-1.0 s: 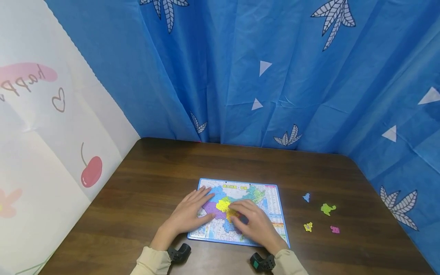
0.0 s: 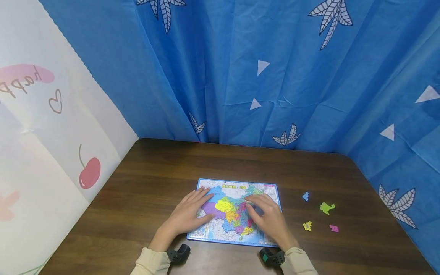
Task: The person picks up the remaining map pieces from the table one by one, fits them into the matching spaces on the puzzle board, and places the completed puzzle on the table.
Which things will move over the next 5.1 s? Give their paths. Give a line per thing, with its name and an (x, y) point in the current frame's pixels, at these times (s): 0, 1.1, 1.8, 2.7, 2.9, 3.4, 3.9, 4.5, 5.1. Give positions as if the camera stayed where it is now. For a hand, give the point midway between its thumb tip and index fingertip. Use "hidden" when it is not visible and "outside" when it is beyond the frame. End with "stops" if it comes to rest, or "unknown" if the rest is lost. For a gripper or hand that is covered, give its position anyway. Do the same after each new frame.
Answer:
right hand: (245, 206) (265, 196) (275, 192) (286, 190) (288, 191) (291, 191) (294, 191) stops

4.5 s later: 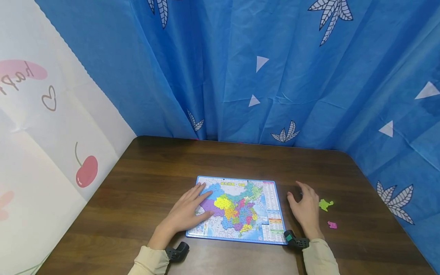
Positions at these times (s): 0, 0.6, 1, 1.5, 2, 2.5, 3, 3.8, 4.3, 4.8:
right hand: (295, 190) (295, 190) (298, 191) (297, 191) (298, 191) (296, 192) (295, 192) (294, 194) (297, 190) (309, 191)

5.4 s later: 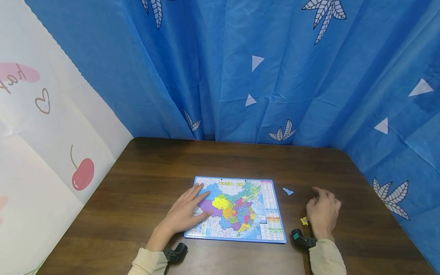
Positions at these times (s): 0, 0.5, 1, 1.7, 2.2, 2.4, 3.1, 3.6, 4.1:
green map puzzle piece: hidden (316, 197) (313, 195) (308, 189) (303, 186) (299, 185) (291, 183) (288, 183) (283, 181)
right hand: (317, 196) (317, 197) (315, 196) (311, 192) (305, 190) (302, 189) (294, 186) (291, 186) (285, 185)

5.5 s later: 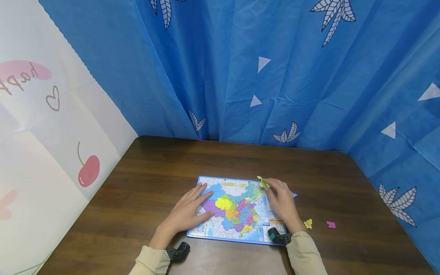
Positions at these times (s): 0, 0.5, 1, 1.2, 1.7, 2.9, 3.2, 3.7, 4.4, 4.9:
green map puzzle piece: (263, 183) (260, 185) (258, 187) (258, 187) (257, 188) (255, 188) stops
right hand: (265, 186) (261, 188) (259, 190) (259, 191) (258, 192) (256, 194) (256, 194) (255, 196) (253, 202) (252, 203)

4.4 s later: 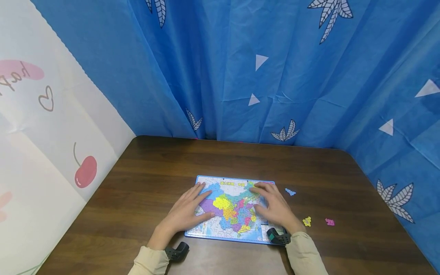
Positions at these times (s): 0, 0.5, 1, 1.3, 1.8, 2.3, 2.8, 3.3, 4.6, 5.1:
right hand: (251, 201) (251, 202) (252, 201) (256, 198) (263, 195) (271, 191) (279, 188) (285, 188) (291, 191) (291, 192)

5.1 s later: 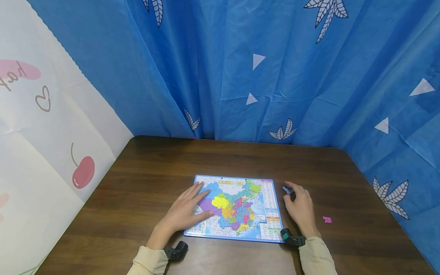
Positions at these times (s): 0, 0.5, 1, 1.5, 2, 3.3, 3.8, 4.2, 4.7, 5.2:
blue map puzzle piece: (287, 189) (287, 190) (285, 191) (284, 190) (285, 190) (286, 190) (285, 189) (284, 187) (280, 186) (277, 186)

